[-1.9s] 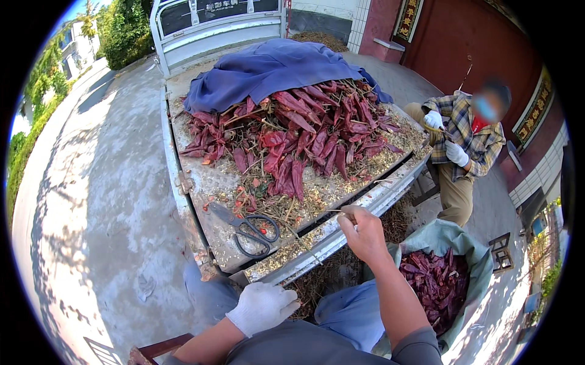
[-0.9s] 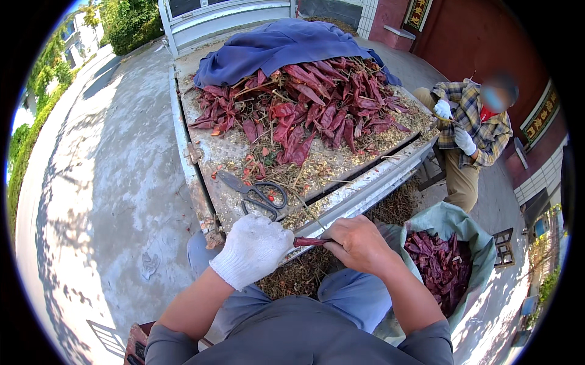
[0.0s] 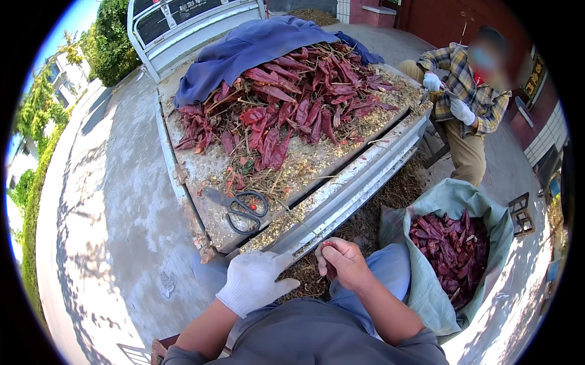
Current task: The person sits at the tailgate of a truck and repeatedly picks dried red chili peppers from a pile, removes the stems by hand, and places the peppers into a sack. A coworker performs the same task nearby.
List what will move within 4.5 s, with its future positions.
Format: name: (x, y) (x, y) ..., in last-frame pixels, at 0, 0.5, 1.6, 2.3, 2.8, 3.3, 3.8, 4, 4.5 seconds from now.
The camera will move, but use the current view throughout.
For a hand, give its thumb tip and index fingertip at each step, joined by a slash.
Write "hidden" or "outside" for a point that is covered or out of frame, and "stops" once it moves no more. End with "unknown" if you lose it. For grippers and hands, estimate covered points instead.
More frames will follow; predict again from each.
slender dried red chili: (329, 259) (335, 274) hidden (393, 249) hidden hidden hidden hidden hidden
dried red chili: (280, 152) (280, 152) (310, 258) (407, 231) hidden hidden hidden hidden hidden
shriveled dark green chili: hidden hidden hidden hidden hidden (235, 167) (272, 213) (312, 265) (310, 279)
left hand: (288, 276)/(281, 263) (264, 173)/(255, 177) (290, 264)/(283, 261) (295, 281)/(286, 273) (256, 174)/(248, 162) (233, 174)/(232, 158) (266, 224)/(269, 200) (308, 269)/(304, 239) (301, 278)/(310, 264)
right hand: (324, 248)/(316, 256) (328, 264)/(323, 269) (298, 268)/(301, 261) (400, 235)/(398, 238) (417, 248)/(419, 240) (346, 261)/(348, 254) (349, 268)/(347, 260) (321, 268)/(313, 259) (305, 280)/(303, 278)

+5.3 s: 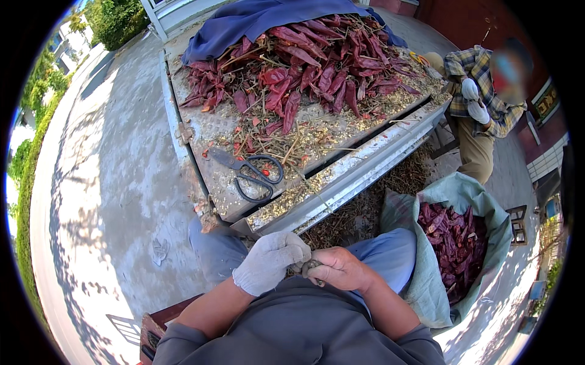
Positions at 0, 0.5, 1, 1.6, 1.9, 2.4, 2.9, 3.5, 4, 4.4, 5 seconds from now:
black-handled scissors: (250, 172) (250, 172) (238, 172) (263, 193) (299, 231) (306, 255) (306, 253) (305, 257) (296, 259) (301, 243) (226, 164)
shriveled dark green chili: (309, 268) (306, 262) (269, 245) (262, 238) (268, 242) (268, 249) (269, 250) (270, 253) (266, 251) (257, 241) (252, 236)
left hand: (298, 259)/(299, 256) (302, 266)/(313, 247) (266, 249)/(273, 234) (258, 245)/(261, 223) (261, 242)/(264, 225) (265, 241)/(263, 235) (266, 243)/(263, 237) (268, 248)/(265, 239) (262, 246)/(261, 235) (252, 246)/(252, 231) (245, 244)/(243, 227)
right hand: (307, 274)/(307, 277) (307, 262)/(299, 273) (264, 198)/(266, 183) (292, 205)/(294, 193) (312, 260)/(312, 242) (308, 287)/(326, 254) (309, 284)/(327, 253) (307, 286)/(330, 259) (295, 284)/(317, 267) (307, 260)/(327, 248) (238, 182)/(253, 168)

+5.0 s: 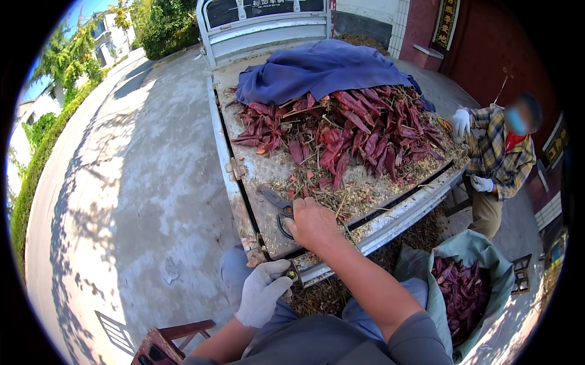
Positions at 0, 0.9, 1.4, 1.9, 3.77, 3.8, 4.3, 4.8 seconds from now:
broad dried red chili: (340, 170) (340, 170) (355, 209) (359, 265) (368, 248) (368, 249) (378, 261) (376, 265)
left hand: (284, 281)/(283, 266) (328, 186)/(315, 184) (326, 230)/(320, 229) (344, 266)/(345, 257) (351, 252)/(348, 245) (350, 255)/(348, 247) (361, 264)/(353, 261) (355, 271)/(347, 270)
right hand: (285, 225)/(299, 215) (355, 270)/(345, 266) (357, 244)/(349, 241) (346, 274)/(354, 270) (363, 246)/(357, 243) (364, 244)/(357, 243) (368, 255)/(363, 260) (363, 262)/(360, 273)

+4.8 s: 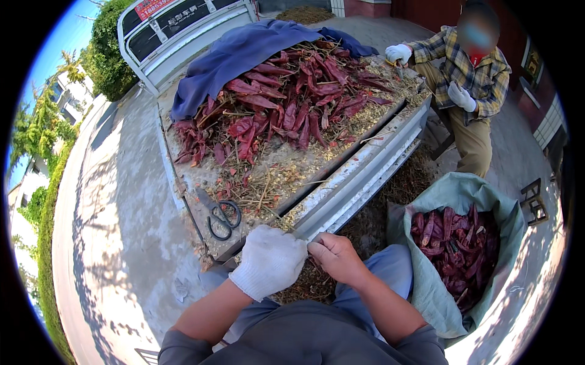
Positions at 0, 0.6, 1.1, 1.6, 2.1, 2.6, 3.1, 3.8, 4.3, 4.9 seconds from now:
green sack of peppers: (456, 250) (456, 250) (459, 250) (467, 255) (459, 254) stops
broad dried red chili: (314, 249) (402, 224) hidden hidden hidden hidden hidden hidden hidden hidden
dried red chili: hidden hidden hidden hidden hidden (266, 152) (291, 225) (315, 246) (304, 259) (311, 260)
left hand: (300, 257)/(290, 258) (302, 277)/(301, 269) (306, 277)/(307, 271) (309, 277)/(307, 272) (239, 172)/(230, 155) (256, 163)/(257, 153) (278, 229)/(278, 222) (300, 250)/(303, 234) (290, 255)/(290, 254) (286, 260)/(287, 250)
right hand: (307, 246)/(310, 257) (409, 209)/(401, 215) (406, 242)/(419, 246) (439, 239)/(445, 251) (370, 263)/(374, 256) (339, 280)/(342, 278) (302, 236)/(301, 208) (305, 253)/(308, 249) (290, 269)/(293, 262) (307, 264)/(314, 263)

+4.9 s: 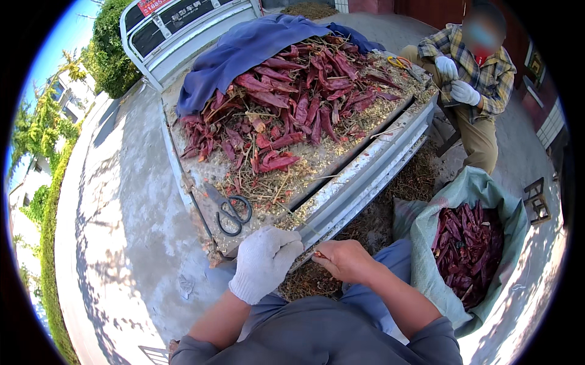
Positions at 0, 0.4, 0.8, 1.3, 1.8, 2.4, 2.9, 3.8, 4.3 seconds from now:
dried red chili: (321, 255) (346, 248) (343, 246) (327, 198) (339, 212) (323, 249) (344, 235) hidden hidden
long dried red chili: (279, 162) (279, 162) (272, 162) (300, 197) (302, 216) (309, 248) (331, 232) (296, 209) (335, 223)
small curled red chili: hidden hidden hidden (275, 192) (275, 192) (275, 192) (275, 192) (288, 203) (295, 209)
dried purplish-red chili: hidden hidden hidden (262, 167) (262, 167) (262, 167) (262, 167) (264, 188) (267, 186)
left hand: (297, 256)/(298, 246) (264, 182)/(265, 170) (256, 177)/(258, 168) (250, 201)/(254, 182) (278, 233)/(269, 231) (295, 259)/(294, 251) (266, 203)/(264, 194) (265, 219)/(261, 215) (278, 215)/(278, 205)
right hand: (317, 259)/(324, 259) (336, 253)/(334, 250) (327, 250)/(328, 241) (308, 196)/(308, 197) (318, 214)/(322, 205) (303, 258)/(308, 256) (325, 240)/(325, 235) (280, 206)/(283, 204) (326, 217)/(325, 212)

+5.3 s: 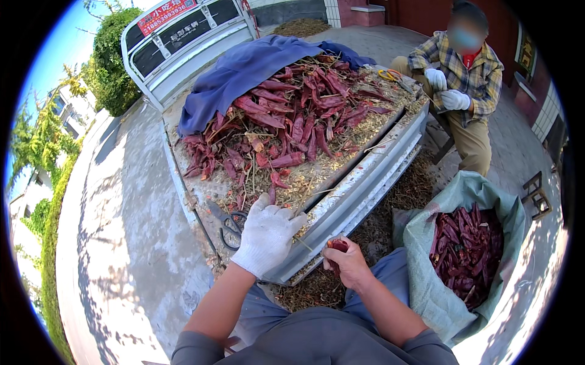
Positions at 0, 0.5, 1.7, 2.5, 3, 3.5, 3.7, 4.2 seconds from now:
black-handled scissors: (229, 224) (229, 224) (229, 224) (229, 224) (229, 224) (200, 235) (208, 234) (188, 269)
long dried red chili: (336, 251) (336, 245) (321, 267) (334, 267) hidden hidden hidden hidden
small curled red chili: (303, 243) (307, 255) hidden (325, 287) (315, 287) (291, 303) (287, 301) (256, 287)
left hand: (289, 231)/(292, 226) (302, 261)/(308, 249) (299, 276)/(295, 272) (311, 280)/(319, 262) (299, 286)/(303, 282) (286, 298)/(290, 293) (277, 296)/(282, 289) (247, 283)/(252, 275)
right hand: (323, 251)/(326, 249) (318, 252)/(317, 245) (304, 277)/(307, 276) (316, 274)/(312, 277) (455, 237)/(474, 216) (250, 244)/(251, 231) (257, 234)/(258, 223) (256, 271)/(260, 263)

